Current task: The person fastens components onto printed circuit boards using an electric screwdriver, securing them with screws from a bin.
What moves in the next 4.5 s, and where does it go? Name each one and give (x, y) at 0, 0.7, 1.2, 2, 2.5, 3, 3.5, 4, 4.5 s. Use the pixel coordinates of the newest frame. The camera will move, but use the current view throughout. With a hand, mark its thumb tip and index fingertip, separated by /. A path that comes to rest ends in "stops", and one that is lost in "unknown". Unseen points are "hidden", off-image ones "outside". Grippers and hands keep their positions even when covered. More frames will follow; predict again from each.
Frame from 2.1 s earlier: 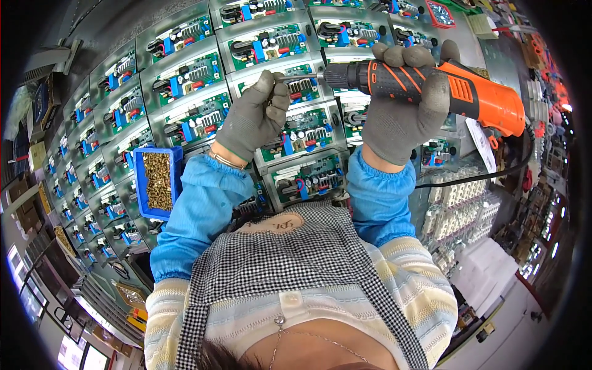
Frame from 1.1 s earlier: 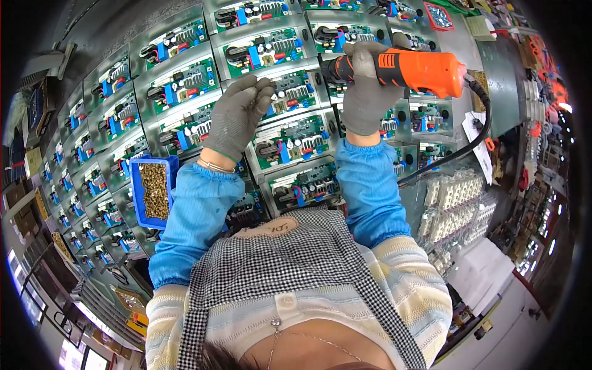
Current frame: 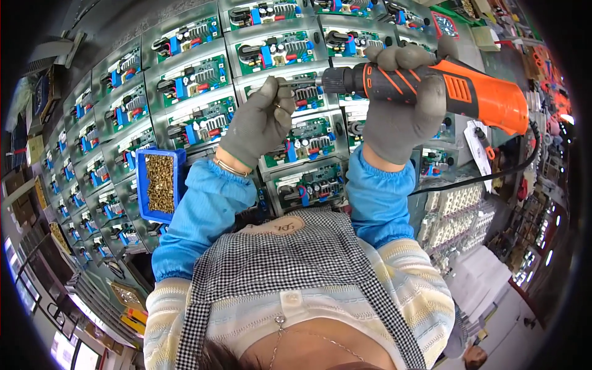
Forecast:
orange and black electric screwdriver: (435, 88) (424, 88) (421, 67) (395, 44) (372, 15) (438, 45) (429, 45) (403, 22) outside
a few brass screws: (277, 105) (280, 91) (270, 73) hidden hidden (286, 54) (280, 60) (254, 52) (252, 47)
left hand: (265, 81)/(281, 84) (268, 67)/(281, 70) (259, 46)/(274, 49) (249, 60)/(249, 54) (249, 58)/(249, 50) (279, 37)/(294, 40) (276, 33)/(293, 41) (255, 35)/(266, 29) (243, 36)/(259, 30)
right hand: (429, 81)/(445, 40) (432, 85)/(437, 53) (420, 54)/(430, 42) (354, 29)/(386, 14) (325, 21)/(332, 18) (451, 39)/(456, 16) (436, 36)/(440, 16) (370, 4)/(380, 1) outside

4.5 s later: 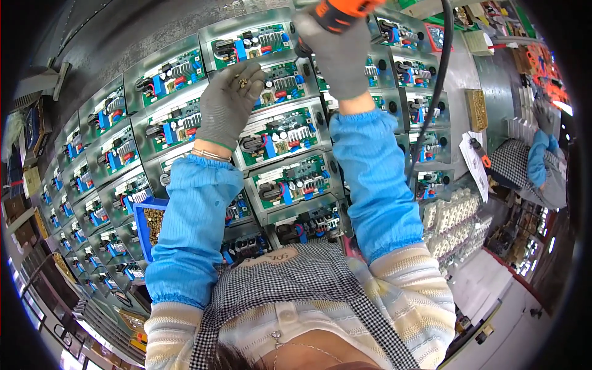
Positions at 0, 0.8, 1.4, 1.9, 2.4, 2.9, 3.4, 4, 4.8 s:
orange and black electric screwdriver: (337, 13) (428, 68) (418, 68) (410, 62) (410, 59) (409, 59) (404, 31) (377, 15) (359, 2)
a few brass screws: (243, 83) (263, 97) (261, 94) (260, 87) (260, 81) (259, 81) (245, 64) hidden hidden
left hand: (233, 72)/(249, 63) (253, 65)/(272, 73) (248, 63)/(267, 66) (252, 57)/(270, 60) (243, 51)/(267, 57) (249, 51)/(268, 54) (234, 36)/(252, 39) (230, 56)/(228, 48) (230, 54)/(228, 47)
right hand: (303, 20)/(320, 12) (424, 57)/(435, 19) (416, 55)/(424, 27) (412, 41)/(412, 29) (417, 44)/(422, 31) (421, 43)/(407, 34) (390, 10)/outside (336, 6)/outside (311, 5)/outside

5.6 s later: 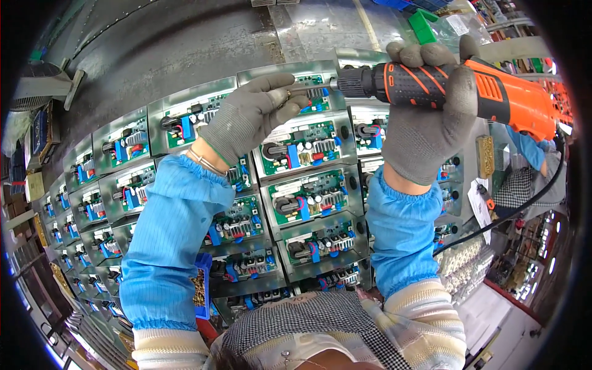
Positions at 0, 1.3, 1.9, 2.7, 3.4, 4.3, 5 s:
orange and black electric screwdriver: (451, 89) (411, 56) (399, 48) (364, 21) (455, 72) (445, 99) (387, 50)
left hand: (282, 89)/(292, 79) (256, 85)/(262, 76) (256, 87)/(261, 74) (259, 86)/(264, 75) (262, 100)/(266, 78) (263, 116)/(271, 99) (242, 120)/(249, 105)
right hand: (466, 81)/(462, 40) (379, 41)/(407, 33) (357, 42)/(377, 29) (336, 21)/(349, 20) (446, 56)/(438, 14) (452, 91)/(450, 39) (348, 35)/(362, 14)

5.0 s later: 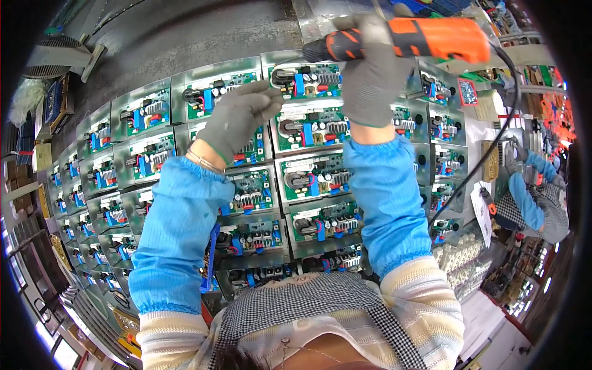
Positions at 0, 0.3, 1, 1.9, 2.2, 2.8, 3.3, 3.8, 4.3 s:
orange and black electric screwdriver: (400, 41) (342, 17) (279, 9) (414, 71) (418, 73) (391, 70) (357, 68) (307, 36) (495, 158)
left hand: (264, 95)/(270, 84) (265, 100)/(271, 88) (255, 82)/(267, 83) (246, 73)/(267, 73) (246, 71)/(271, 72) (232, 76)/(246, 73) (235, 80)/(246, 72) (203, 78)/(211, 68) (199, 261)/(201, 244)
right hand: (367, 25)/(380, 9) (298, 19)/(309, 23) (255, 19)/(271, 15) (430, 64)/(430, 30) (432, 65)/(435, 39) (362, 56)/(360, 46) (290, 73)/(304, 56) (269, 61)/(275, 52) (503, 165)/(488, 89)

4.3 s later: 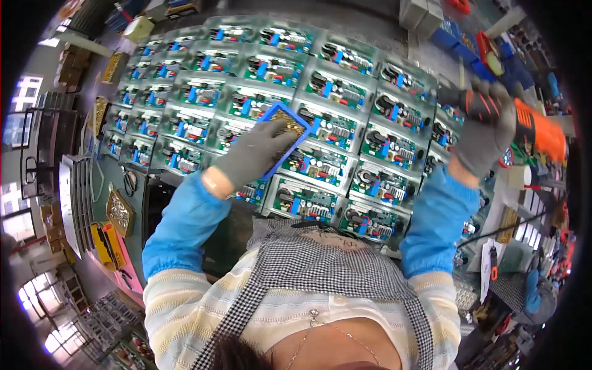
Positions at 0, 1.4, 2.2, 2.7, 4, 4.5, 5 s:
orange and black electric screwdriver: (507, 117) (471, 201) (452, 169) (459, 167) (466, 126) (448, 94) (432, 90)
handful of brass screws: hidden (285, 143) (321, 147) (335, 136) (342, 119) (348, 124) (349, 122)
left hand: (277, 149)/(295, 133) (284, 121)/(302, 121) (324, 119)/(335, 131) (337, 109)/(347, 121) (337, 100)/(350, 107) (346, 108)/(355, 114) (348, 106)/(358, 111)
right hand: (509, 112)/(503, 88) (477, 222)/(513, 169) (451, 167)/(475, 141) (464, 163)/(485, 151) (463, 114)/(480, 113) (421, 78)/(455, 76) (396, 76)/(420, 57)

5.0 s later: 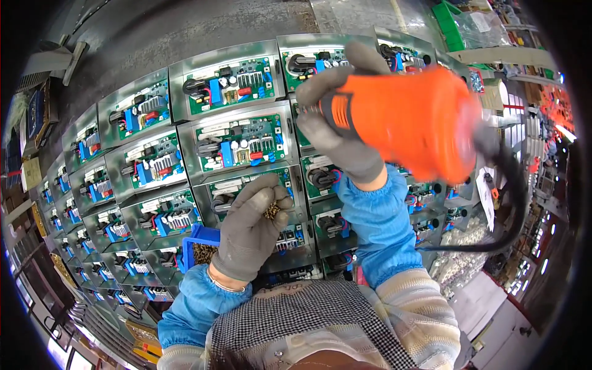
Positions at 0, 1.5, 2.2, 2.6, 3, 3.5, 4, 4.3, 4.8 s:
orange and black electric screwdriver: (384, 116) (454, 197) (456, 180) (412, 163) (379, 143) (460, 235) (448, 216) (415, 192) (379, 189)
left hand: (259, 192)/(275, 177) (269, 192)/(290, 193) (261, 180)/(283, 175) (272, 185)/(283, 174) (262, 180)/(281, 182) (266, 181)/(288, 188) (263, 177)/(286, 179) (268, 185)/(281, 172) (265, 179)/(282, 176)
right hand: (306, 108)/(339, 51) (480, 218)/(484, 132) (442, 167)/(452, 127) (351, 149)/(391, 118) (315, 146)/(338, 123) (465, 261)/(490, 154) (449, 229)/(475, 153) (366, 183)/(417, 141) (309, 186)/(352, 144)

